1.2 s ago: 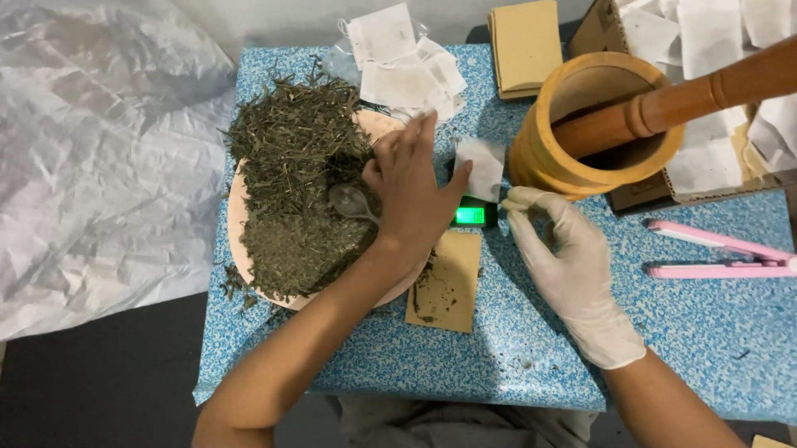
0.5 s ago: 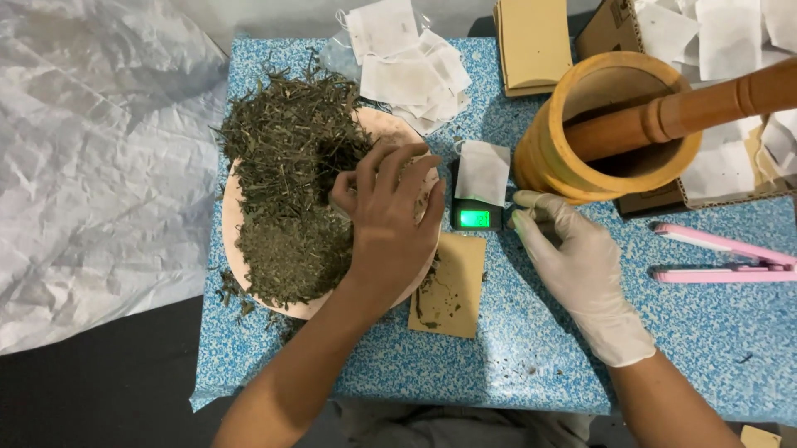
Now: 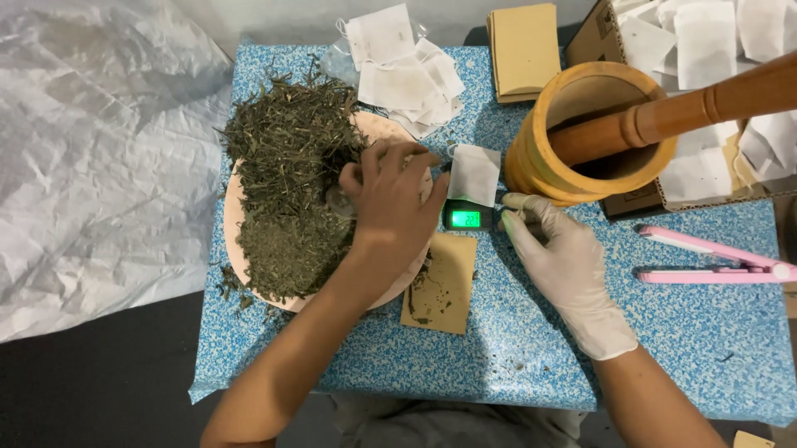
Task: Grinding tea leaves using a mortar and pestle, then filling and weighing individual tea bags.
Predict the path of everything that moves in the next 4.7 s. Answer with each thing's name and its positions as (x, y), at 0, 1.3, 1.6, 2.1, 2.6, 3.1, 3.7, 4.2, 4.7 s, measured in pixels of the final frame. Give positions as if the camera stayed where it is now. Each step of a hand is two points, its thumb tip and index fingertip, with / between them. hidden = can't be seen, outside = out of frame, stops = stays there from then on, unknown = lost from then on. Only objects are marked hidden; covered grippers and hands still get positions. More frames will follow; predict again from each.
filled white tea bag: (473, 174) (506, 219) (563, 266) outside hidden hidden hidden hidden hidden
small black digital scale: (468, 205) (468, 205) (468, 205) (468, 205) (471, 202) (472, 173) (472, 156) stops
wooden mortar with pestle: (593, 134) (593, 134) (593, 134) (593, 134) (593, 134) (593, 134) (590, 142) (598, 246) (612, 283)
brown paper card with tea crumbs: (440, 284) (440, 284) (440, 284) (440, 284) (440, 284) (440, 284) (440, 284) (446, 269) (470, 256)
left hand: (455, 179)/(435, 167) (492, 217)/(476, 207) (541, 254)/(533, 245) (521, 249)/(527, 229) (491, 243)/(490, 179) (472, 214)/(477, 124) (466, 228)/(471, 165) (441, 321)/(454, 320) (481, 310)/(483, 312)
right hand: (510, 215)/(511, 203) (498, 248)/(503, 211) (581, 278)/(558, 249) outside outside (702, 205)/(753, 169) (576, 205)/(626, 177) (595, 328)/(638, 289) (623, 359)/(664, 319)

